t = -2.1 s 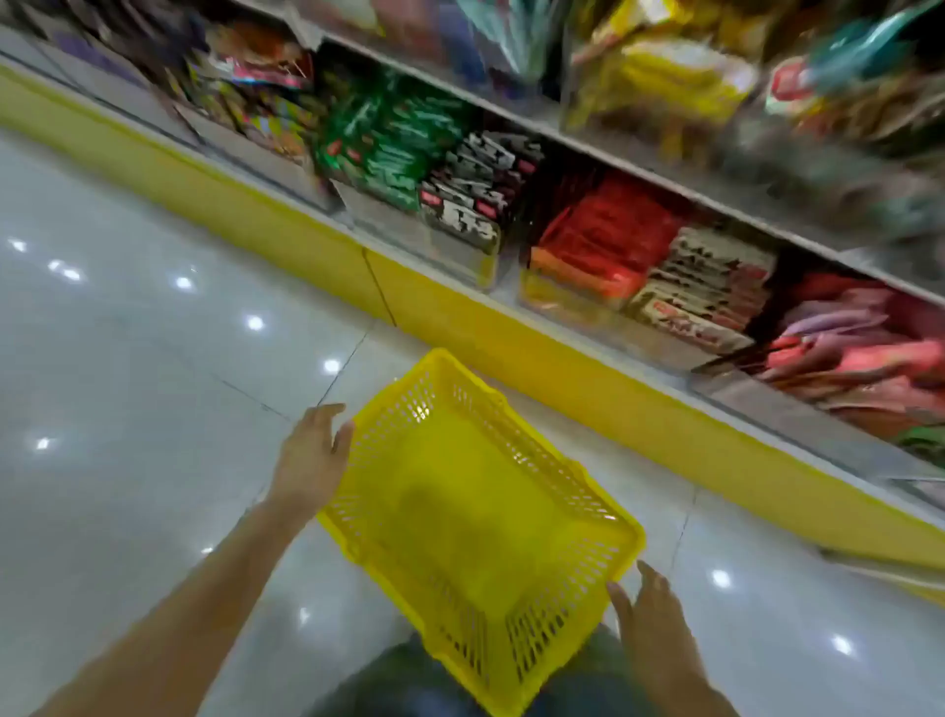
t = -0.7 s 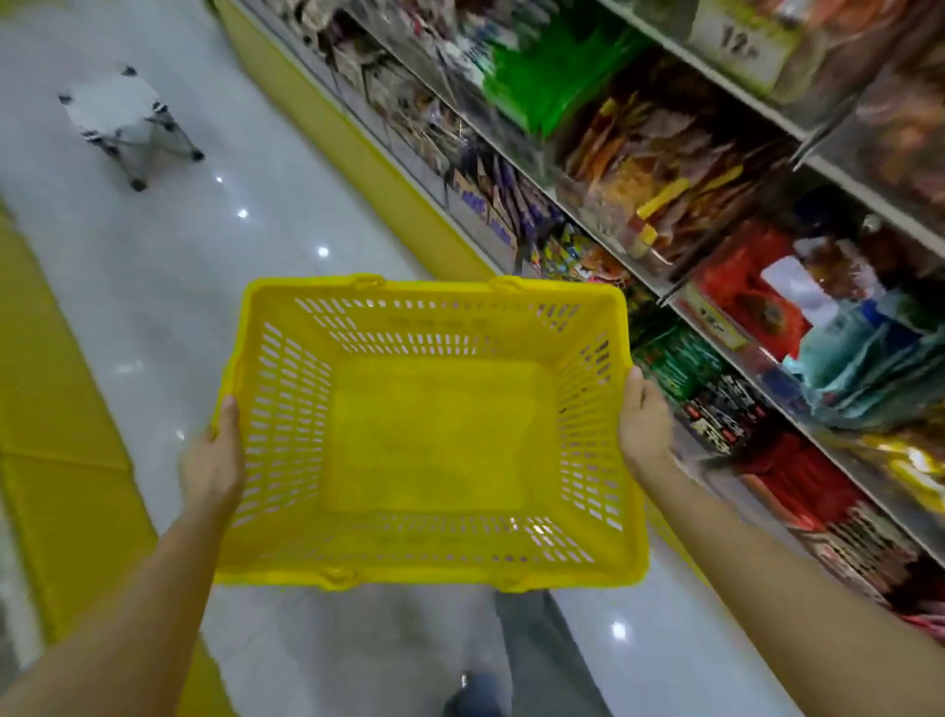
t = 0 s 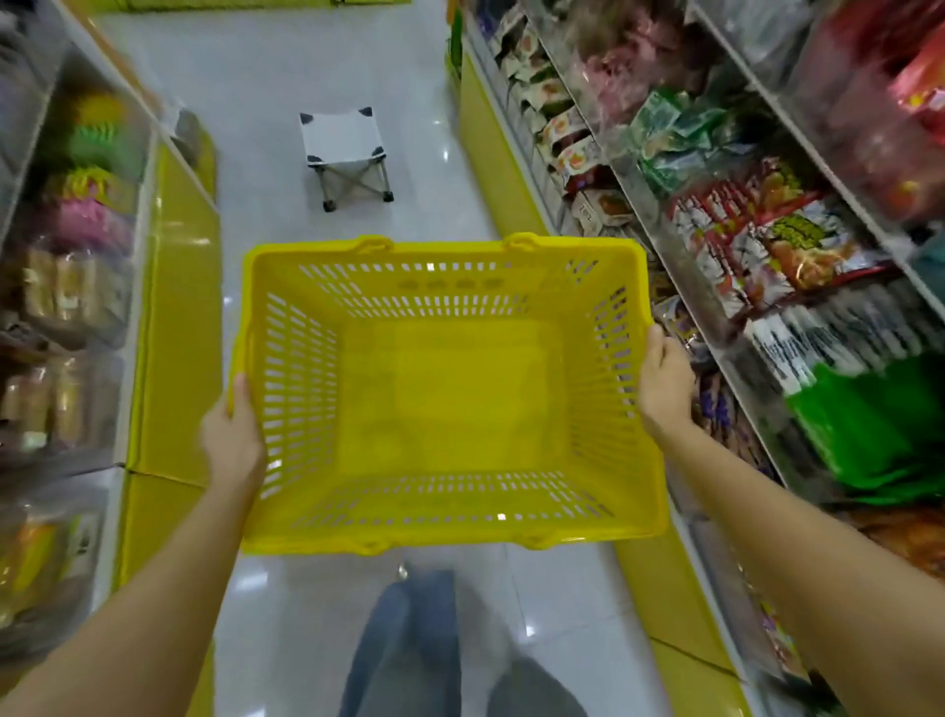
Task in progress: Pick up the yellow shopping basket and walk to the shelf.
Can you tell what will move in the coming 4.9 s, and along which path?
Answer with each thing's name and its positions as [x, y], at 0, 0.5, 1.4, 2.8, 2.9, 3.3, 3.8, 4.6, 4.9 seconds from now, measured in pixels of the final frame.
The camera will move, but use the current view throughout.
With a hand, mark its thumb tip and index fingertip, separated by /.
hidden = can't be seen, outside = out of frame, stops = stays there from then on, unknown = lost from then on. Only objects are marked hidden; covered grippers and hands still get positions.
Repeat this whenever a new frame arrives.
yellow shopping basket: [450, 395] [384, 151] outside outside outside outside [399, 20] [409, 91] [404, 90]
left hand: [236, 376]/[262, 408] [218, 150]/[246, 173] outside/[249, 18] outside outside outside outside/[379, 12] [399, 70]/[395, 80] [399, 73]/[398, 76]
right hand: [656, 326]/[634, 354] [554, 123]/[539, 152] outside/[468, 0] outside outside outside/[444, 11] [449, 66]/[445, 83] [458, 130]/[456, 146] [452, 124]/[455, 140]

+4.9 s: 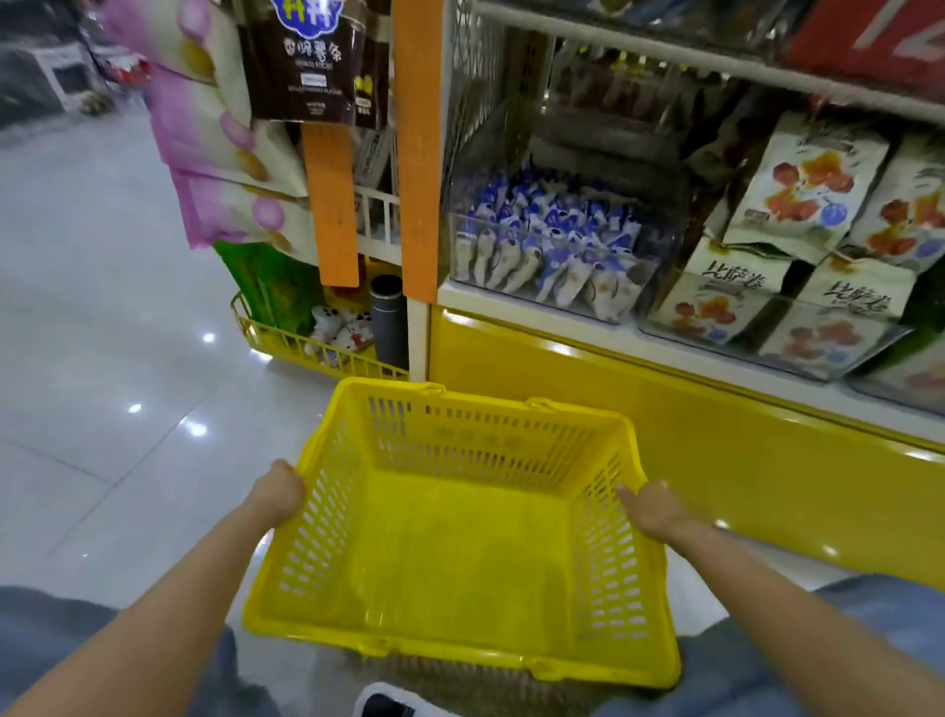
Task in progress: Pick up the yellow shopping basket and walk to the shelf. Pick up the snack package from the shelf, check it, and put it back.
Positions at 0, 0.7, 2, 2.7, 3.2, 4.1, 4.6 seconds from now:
yellow shopping basket: [467, 535] [470, 408] stops
blue and white cookie packet: hidden hidden [473, 369] [486, 327] [486, 384] [462, 323] [493, 330]
left hand: [294, 476]/[283, 481] [468, 230]/[478, 198] [480, 331]/[481, 348] [452, 318]/[457, 321] [479, 346]/[478, 358] [455, 318]/[470, 311] [485, 343]/[477, 319]
right hand: [627, 475]/[645, 495] [480, 186]/[479, 185] [478, 336]/[484, 340] [509, 331]/[511, 329] [479, 344]/[479, 344] [488, 329]/[493, 310] [495, 328]/[498, 329]

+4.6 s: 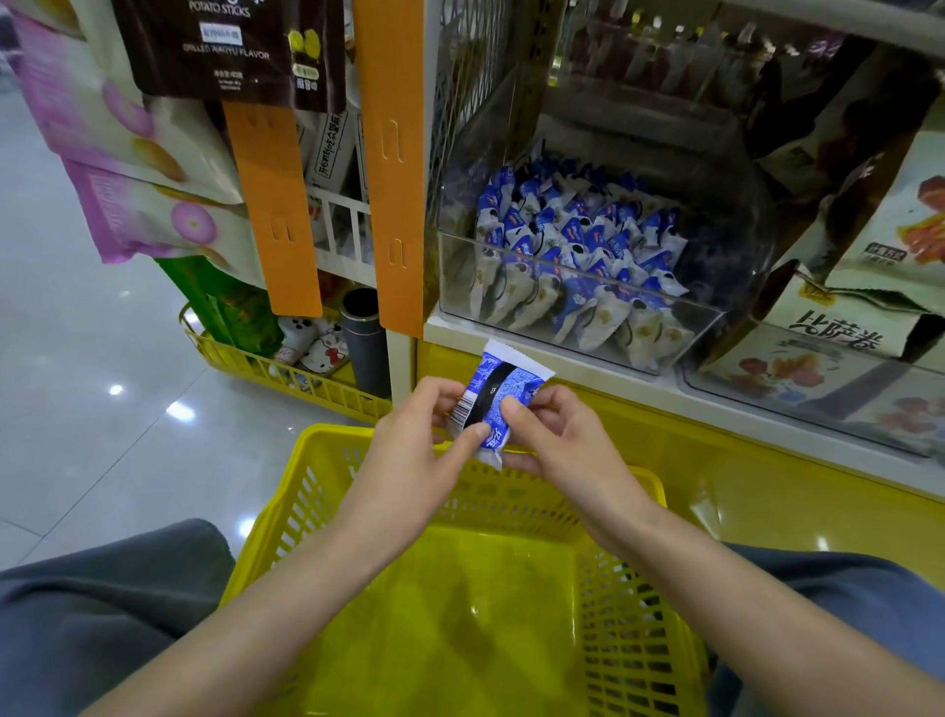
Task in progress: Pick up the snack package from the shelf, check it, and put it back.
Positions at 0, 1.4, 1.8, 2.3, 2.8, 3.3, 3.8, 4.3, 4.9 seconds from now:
blue and white cookie packet: [498, 401] [488, 420] [499, 423] [470, 417] [469, 406] [434, 308] [393, 279] [392, 291] [473, 243]
blue and white cookie packet: hidden hidden hidden hidden hidden hidden hidden [442, 313] [416, 375]
left hand: [486, 419]/[476, 387] [460, 420]/[487, 399] [465, 381]/[501, 408] [443, 377]/[452, 403] [439, 367]/[452, 385] [431, 321]/[430, 306] [388, 290]/[380, 276] [375, 284]/[421, 299] [433, 319]/[448, 318]
right hand: [500, 400]/[504, 397] [493, 404]/[504, 374] [518, 379]/[527, 393] [472, 436]/[493, 374] [475, 435]/[479, 406] [538, 202]/[528, 192] [490, 240]/[508, 255] [470, 280]/[467, 292] [481, 203]/[480, 231]

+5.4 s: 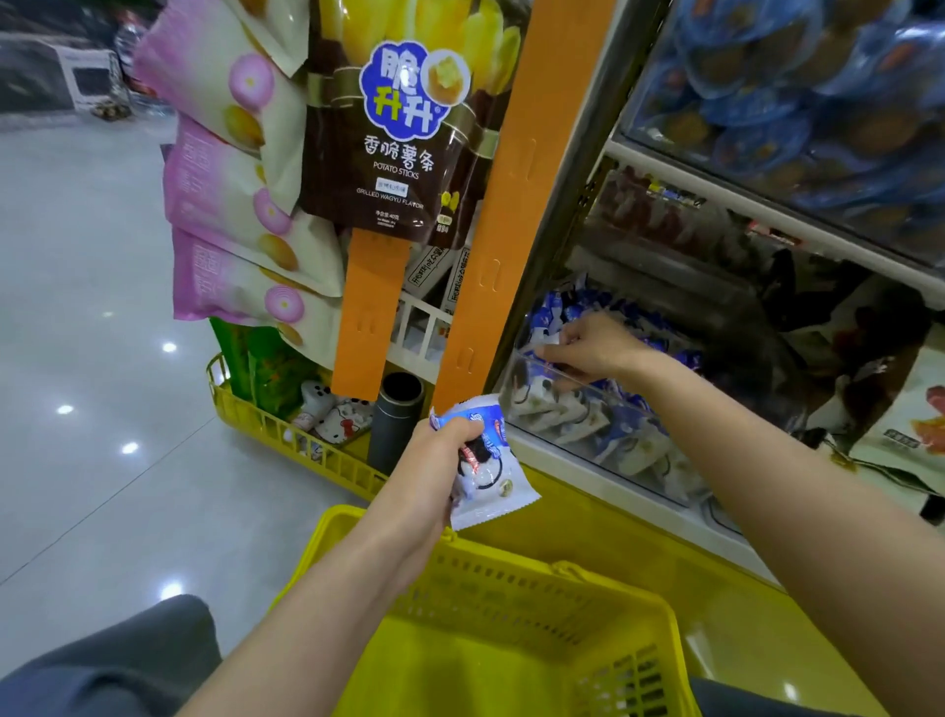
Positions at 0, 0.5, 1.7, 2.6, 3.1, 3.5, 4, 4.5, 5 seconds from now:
blue and white cookie packet: [483, 463] [501, 470] [545, 493] [561, 533] [524, 498] [553, 500] [551, 517] [542, 530] [538, 537]
left hand: [479, 426]/[486, 436] [502, 434]/[499, 420] [521, 483]/[522, 475] [520, 496]/[524, 500] [521, 484]/[538, 480] [549, 517]/[524, 461] [532, 518]/[537, 486] [529, 505]/[521, 481] [524, 502]/[506, 509]
right hand: [534, 348]/[564, 354] [550, 349]/[536, 356] [569, 515]/[574, 503] [575, 489]/[572, 498] [542, 525]/[538, 514] [566, 500]/[550, 487] [542, 519]/[556, 503] [526, 526]/[548, 505] [515, 540]/[541, 515]

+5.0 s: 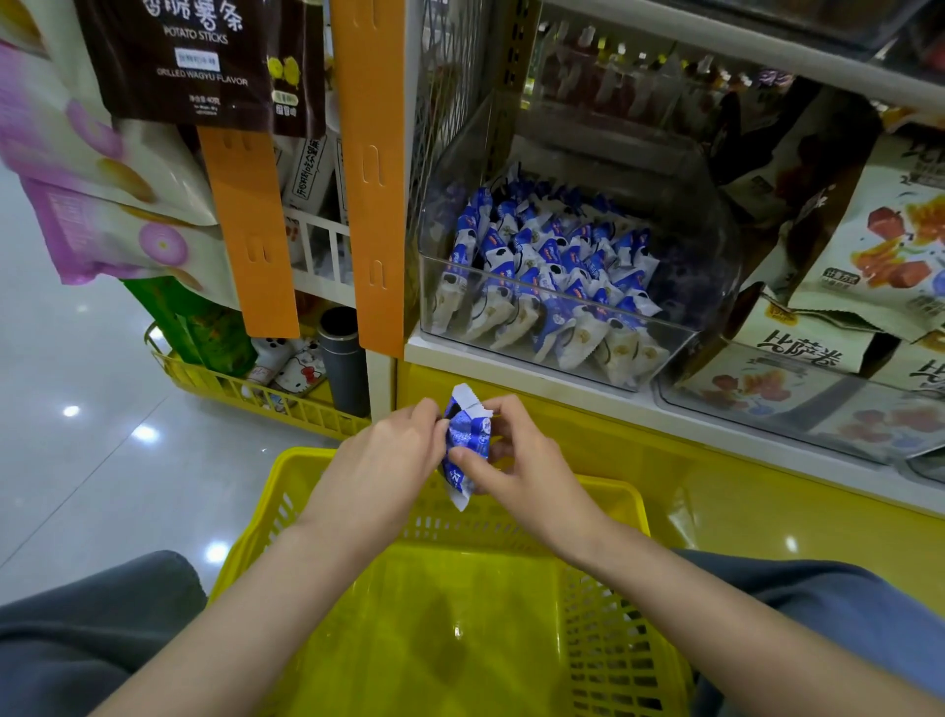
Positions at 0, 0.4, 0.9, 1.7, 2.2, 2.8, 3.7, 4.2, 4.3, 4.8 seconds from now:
blue and white cookie packet: [467, 444] [476, 445] [467, 473] [457, 455] [459, 406] [405, 351] [428, 338] [484, 355] [490, 385] [534, 214]
blue and white cookie packet: hidden hidden hidden hidden hidden hidden [417, 414] [403, 415] [398, 412] [389, 367]
left hand: [448, 411]/[436, 422] [459, 388]/[470, 416] [448, 403]/[455, 433] [450, 408]/[457, 423] [466, 404]/[463, 397] [399, 332]/[396, 328] [449, 375]/[473, 362] [441, 383]/[460, 377] [435, 379]/[448, 375] [394, 325]/[395, 321]
right hand: [442, 450]/[464, 420] [435, 456]/[487, 380] [467, 413]/[469, 425] [459, 428]/[456, 394] [503, 362]/[488, 354] [483, 266]/[518, 283] [459, 388]/[452, 394] [493, 341]/[490, 339] [482, 392]/[486, 346] [519, 199]/[530, 206]

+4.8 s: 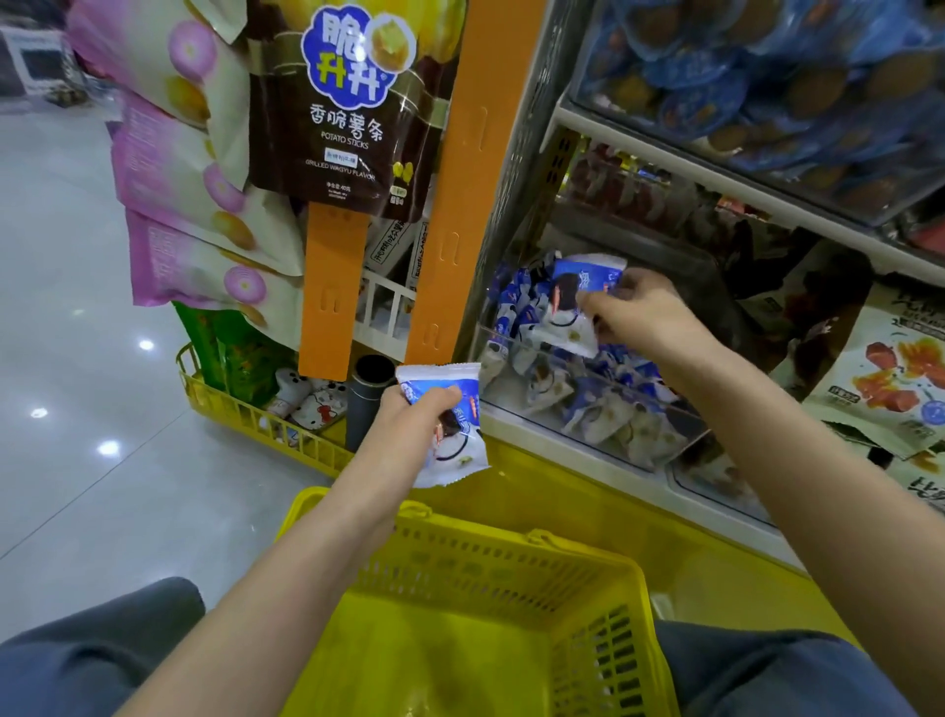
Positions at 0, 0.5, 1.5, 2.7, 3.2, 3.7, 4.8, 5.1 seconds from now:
blue and white cookie packet: [576, 302] [526, 362] [532, 373] stops
blue and white cookie packet: [443, 423] [450, 415] [507, 524] [514, 525] [505, 502] [494, 490] [502, 484] [494, 478]
left hand: [456, 386]/[451, 381] [454, 376]/[448, 376] [517, 465]/[508, 485] [541, 505]/[519, 477] [499, 458]/[486, 424] [494, 449]/[511, 450] [517, 470]/[506, 454] [498, 454]/[490, 442]
right hand: [571, 291]/[578, 297] [504, 327]/[519, 345] [519, 486]/[522, 494] [528, 478]/[528, 481] [531, 469]/[521, 466] [500, 485]/[521, 449] [517, 476]/[496, 475] [516, 465]/[517, 436]

